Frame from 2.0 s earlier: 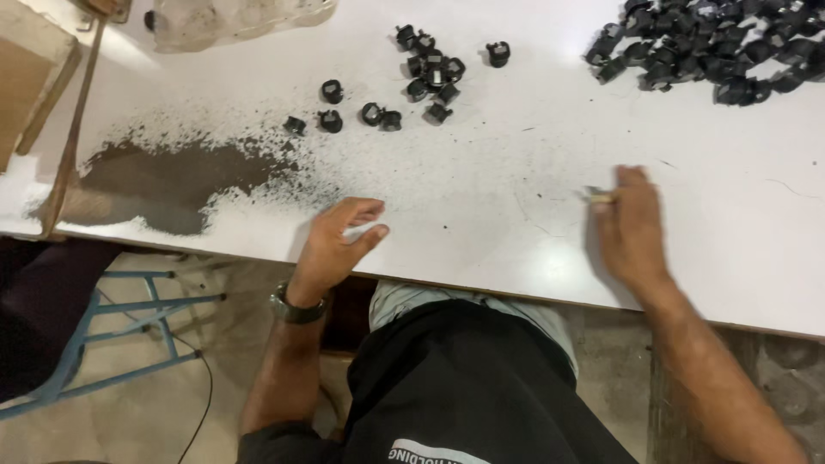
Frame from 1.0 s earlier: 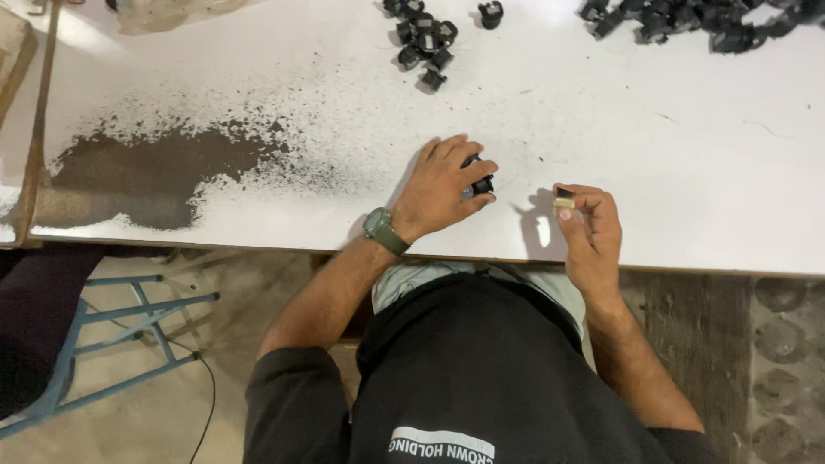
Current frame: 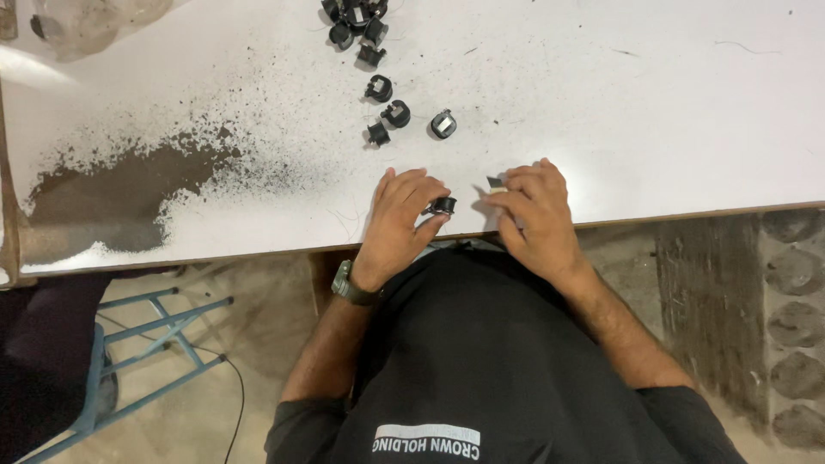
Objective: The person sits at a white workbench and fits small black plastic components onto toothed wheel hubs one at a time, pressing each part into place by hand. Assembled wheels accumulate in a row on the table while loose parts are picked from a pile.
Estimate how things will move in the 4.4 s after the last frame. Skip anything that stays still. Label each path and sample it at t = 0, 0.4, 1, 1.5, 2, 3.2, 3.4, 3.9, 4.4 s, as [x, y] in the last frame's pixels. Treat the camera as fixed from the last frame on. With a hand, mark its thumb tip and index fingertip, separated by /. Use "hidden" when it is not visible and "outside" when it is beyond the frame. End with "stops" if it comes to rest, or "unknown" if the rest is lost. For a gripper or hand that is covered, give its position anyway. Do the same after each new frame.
small blade with yellow taped grip: [498, 183] [470, 179] [478, 183] [481, 180] [502, 186] [489, 235] hidden hidden hidden
black plastic bobbin: [441, 206] [452, 205] [458, 207] [464, 202] stops
left hand: [442, 219]/[445, 193] [448, 217]/[435, 189] [440, 219]/[438, 214] [448, 218]/[453, 196] [456, 214]/[455, 205] [453, 214]/[453, 210] [453, 215]/[452, 213] [451, 214]/[448, 200] [445, 210]/[445, 202]
right hand: [502, 212]/[492, 199] [455, 220]/[460, 193] [455, 221]/[467, 198] [462, 219]/[473, 191] [481, 213]/[487, 198] [478, 227]/[479, 221] [474, 231]/[474, 229] [477, 226]/[470, 220] [468, 215]/[473, 192]

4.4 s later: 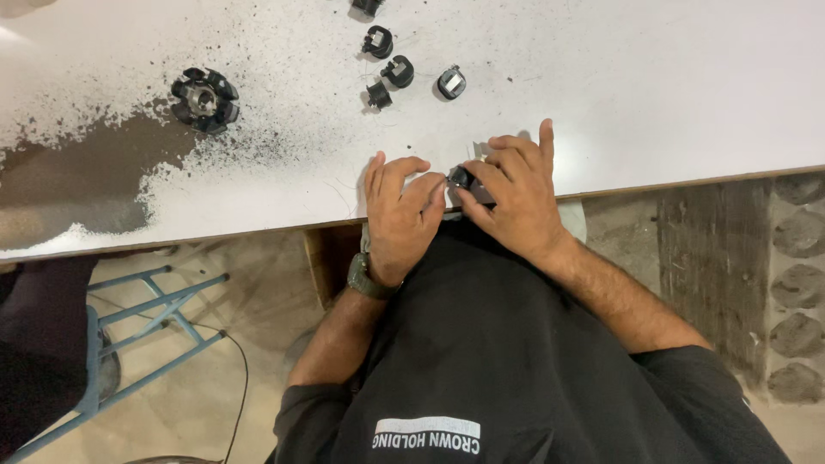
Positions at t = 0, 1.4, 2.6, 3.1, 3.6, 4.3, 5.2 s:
small blade with yellow taped grip: hidden [483, 216] [475, 144] [485, 154] [496, 163] [485, 218] [483, 221]
black plastic bobbin: [460, 178] [462, 184] [573, 30] stops
black plastic bobbin: [450, 84] [450, 84] [443, 183] [463, 194] stops
left hand: [438, 188]/[438, 180] [447, 193]/[440, 191] [432, 190]/[451, 167] [463, 207]/[489, 191] [452, 204]/[449, 194] stops
right hand: [463, 193]/[469, 169] [471, 209]/[471, 201] [468, 204]/[468, 162] [462, 200]/[474, 169] [471, 210]/[487, 182] [477, 215]/[476, 207] [473, 214]/[475, 206]

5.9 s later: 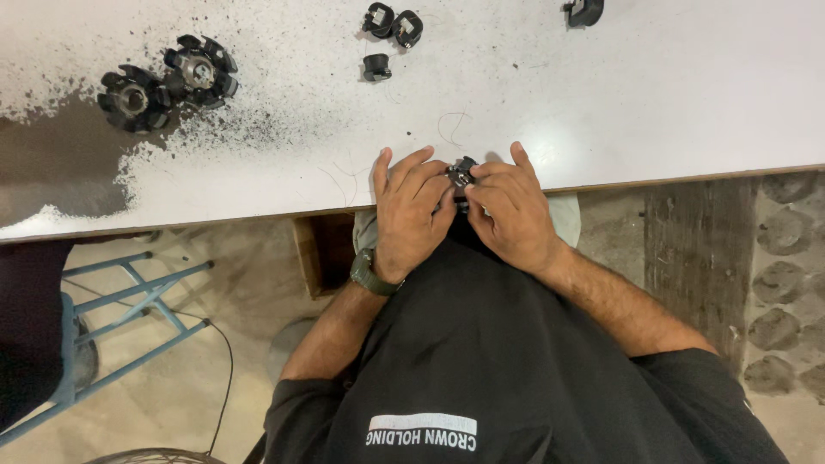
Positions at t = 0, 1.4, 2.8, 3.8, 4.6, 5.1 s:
small blade with yellow taped grip: hidden [485, 153] [491, 213] [483, 142] [484, 205] [483, 203]
black plastic bobbin: [463, 171] [466, 175] [474, 178] [568, 67] stops
black plastic bobbin: [376, 67] [376, 67] [376, 67] [462, 167] stops
left hand: [447, 193]/[449, 184] [440, 181]/[441, 176] [458, 192]/[453, 187] [435, 175]/[440, 143] [449, 193]/[446, 182] [446, 184]/[445, 187]
right hand: [474, 194]/[473, 193] [466, 196]/[477, 167] [479, 203]/[480, 196] [467, 187]/[473, 157] [474, 201]/[475, 192] [473, 199]/[471, 188]

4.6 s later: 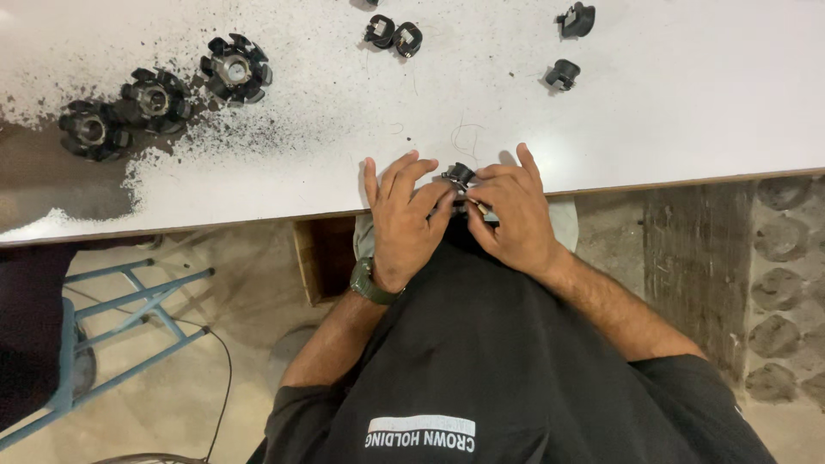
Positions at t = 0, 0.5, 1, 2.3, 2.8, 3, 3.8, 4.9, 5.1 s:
small blade with yellow taped grip: [482, 209] [481, 206] [481, 208] [480, 151] [475, 157] [479, 159] [479, 211] [510, 140] [488, 149]
black plastic bobbin: [458, 177] [458, 172] [455, 171] [461, 173] [461, 182] [460, 182] [463, 181] [574, 100] [574, 100]
black plastic bobbin: [379, 31] [379, 31] [379, 31] [379, 31] [379, 31] [379, 31] [379, 31] [468, 155] [475, 173]
left hand: [448, 196]/[446, 186] [446, 189]/[444, 191] [444, 188]/[443, 182] [442, 183]/[443, 172] [447, 190]/[450, 178] [441, 182]/[441, 177] [446, 193]/[441, 189] [463, 169]/[469, 142] [461, 188]/[466, 174]
right hand: [473, 205]/[473, 195] [472, 202]/[469, 191] [472, 201]/[472, 194] [466, 194]/[471, 168] [463, 202]/[468, 174] [465, 202]/[468, 173] [471, 206]/[473, 195] [494, 186]/[498, 157] [476, 194]/[480, 164]

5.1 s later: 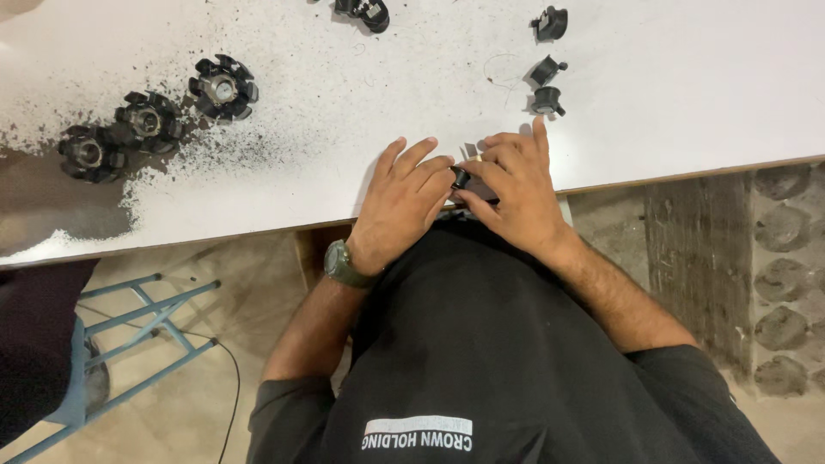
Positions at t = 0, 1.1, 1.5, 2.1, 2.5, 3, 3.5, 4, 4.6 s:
small blade with yellow taped grip: [472, 153] [474, 213] [472, 212] [473, 180] [473, 158] [469, 162] [471, 161] [471, 215] [507, 143]
black plastic bobbin: [459, 178] [450, 182] [449, 180] [445, 183] [450, 186] [449, 182] [448, 184] [452, 185] [525, 81]
black plastic bobbin: [374, 14] [374, 14] [374, 14] [374, 14] [374, 14] [374, 14] [374, 14] [374, 14] [351, 21]
left hand: [447, 192]/[450, 178] [440, 199]/[439, 200] [437, 197]/[437, 193] [436, 199]/[437, 194] [439, 176]/[435, 170] [432, 192]/[431, 186] [429, 192]/[427, 192] [440, 196]/[430, 193] [400, 23]/[361, 49]
right hand: [462, 198]/[465, 168] [464, 209]/[462, 198] [464, 208]/[463, 199] [459, 206]/[452, 201] [453, 203]/[463, 173] [450, 200]/[461, 177] [456, 201]/[462, 175] [461, 211]/[460, 198] [508, 147]/[511, 138]

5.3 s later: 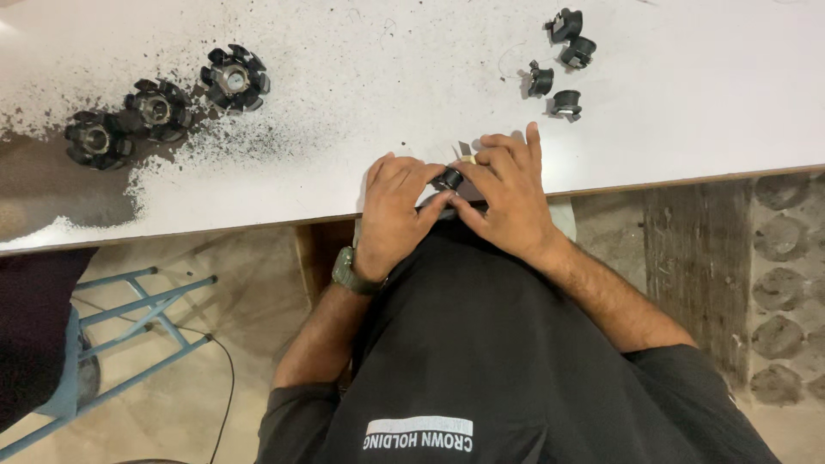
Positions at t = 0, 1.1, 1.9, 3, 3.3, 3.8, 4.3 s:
small blade with yellow taped grip: [467, 155] [471, 206] [472, 208] [472, 207] [472, 196] [473, 177] [474, 158]
left hand: [448, 192]/[441, 164] [442, 196]/[436, 183] [443, 199]/[432, 183] [437, 192]/[438, 187] [435, 193]/[437, 188] [436, 188]/[427, 161] [429, 184]/[428, 179]
right hand: [456, 200]/[457, 166] [467, 209]/[468, 194] [465, 204]/[462, 193] [463, 202]/[461, 192] [462, 205]/[459, 202] [468, 197]/[458, 192] [460, 198]/[460, 173]

